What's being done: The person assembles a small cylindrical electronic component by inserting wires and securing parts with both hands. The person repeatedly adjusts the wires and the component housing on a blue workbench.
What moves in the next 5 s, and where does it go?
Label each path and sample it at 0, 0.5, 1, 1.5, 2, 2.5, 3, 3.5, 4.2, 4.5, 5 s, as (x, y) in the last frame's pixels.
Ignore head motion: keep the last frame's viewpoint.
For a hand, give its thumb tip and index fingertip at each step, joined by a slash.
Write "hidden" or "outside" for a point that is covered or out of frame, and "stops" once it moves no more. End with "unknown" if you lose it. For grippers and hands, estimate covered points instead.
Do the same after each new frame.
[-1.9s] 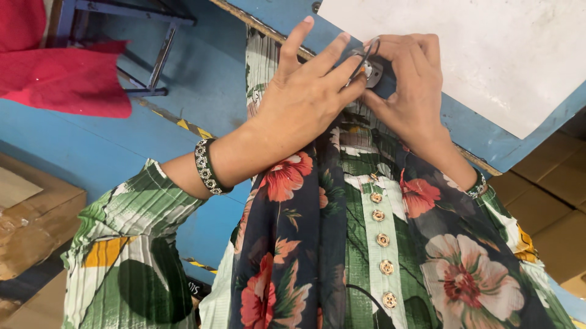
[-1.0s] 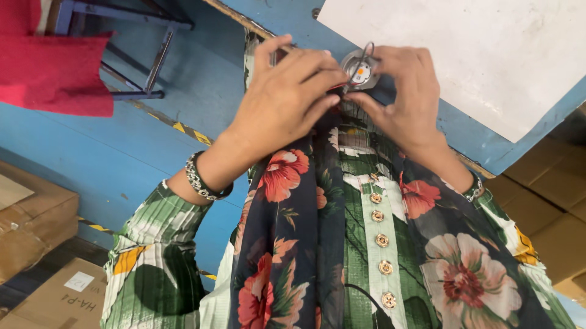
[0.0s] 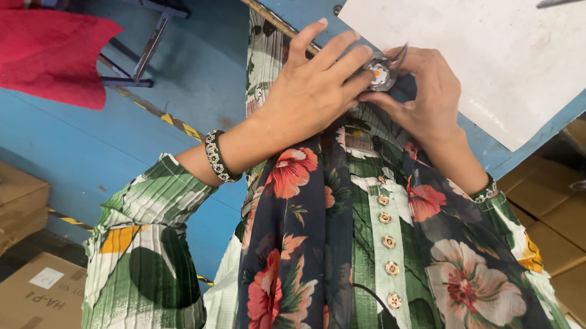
round metal LED housing with wires: (378, 74) (375, 72) (371, 74) (369, 76) stops
left hand: (352, 99)/(361, 77) (349, 109)/(362, 76) (348, 111)/(355, 85) (347, 118)/(356, 94) (350, 103)/(361, 86) (348, 97)/(351, 93) (351, 96)/(357, 90) (349, 98)/(351, 89) (330, 88)/(339, 61) (340, 107)/(347, 78) (341, 109)/(358, 75)
right hand: (363, 94)/(397, 64) (363, 93)/(391, 67) (360, 94)/(388, 65) (367, 97)/(389, 66) (372, 96)/(389, 69) (364, 95)/(387, 72) (366, 93)/(391, 70) (369, 93)/(380, 79) (354, 99)/(387, 72) (355, 99)/(394, 68) (359, 94)/(391, 67)

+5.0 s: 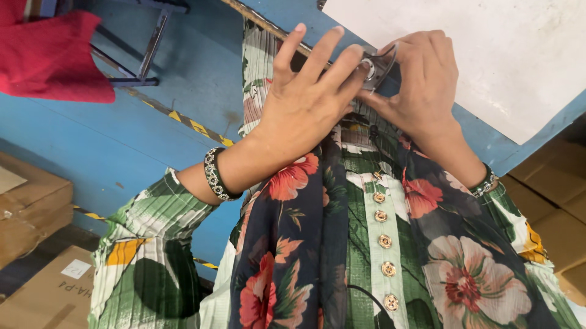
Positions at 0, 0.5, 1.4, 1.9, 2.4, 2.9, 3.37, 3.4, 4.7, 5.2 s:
round metal LED housing with wires: (367, 69) (364, 69) (366, 66) (365, 67) (361, 69) (362, 69) (365, 69) (365, 70) (370, 55) (371, 53)
left hand: (341, 103)/(356, 68) (341, 110)/(351, 76) (347, 110)/(363, 76) (341, 94)/(356, 73) (346, 93)/(348, 76) (340, 97)/(343, 78) (347, 97)/(347, 76) (351, 98)/(351, 76) (368, 39)/(375, 28) (361, 74)/(358, 49)
right hand: (359, 86)/(390, 57) (353, 87)/(387, 51) (372, 77)/(390, 54) (363, 82)/(383, 55) (357, 88)/(376, 56) (354, 92)/(379, 55) (355, 93)/(387, 59) (354, 93)/(388, 59) (367, 68)/(392, 39) (367, 74)/(390, 41)

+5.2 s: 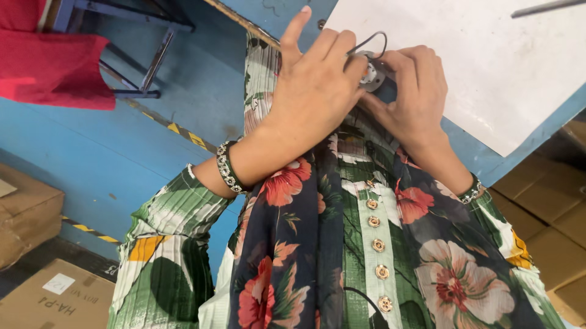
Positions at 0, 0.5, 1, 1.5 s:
left hand: (357, 90)/(354, 67) (339, 84)/(344, 72) (349, 114)/(351, 77) (341, 107)/(346, 77)
right hand: (363, 90)/(384, 60) (350, 92)/(386, 60) (355, 94)/(381, 74) (354, 91)/(385, 69)

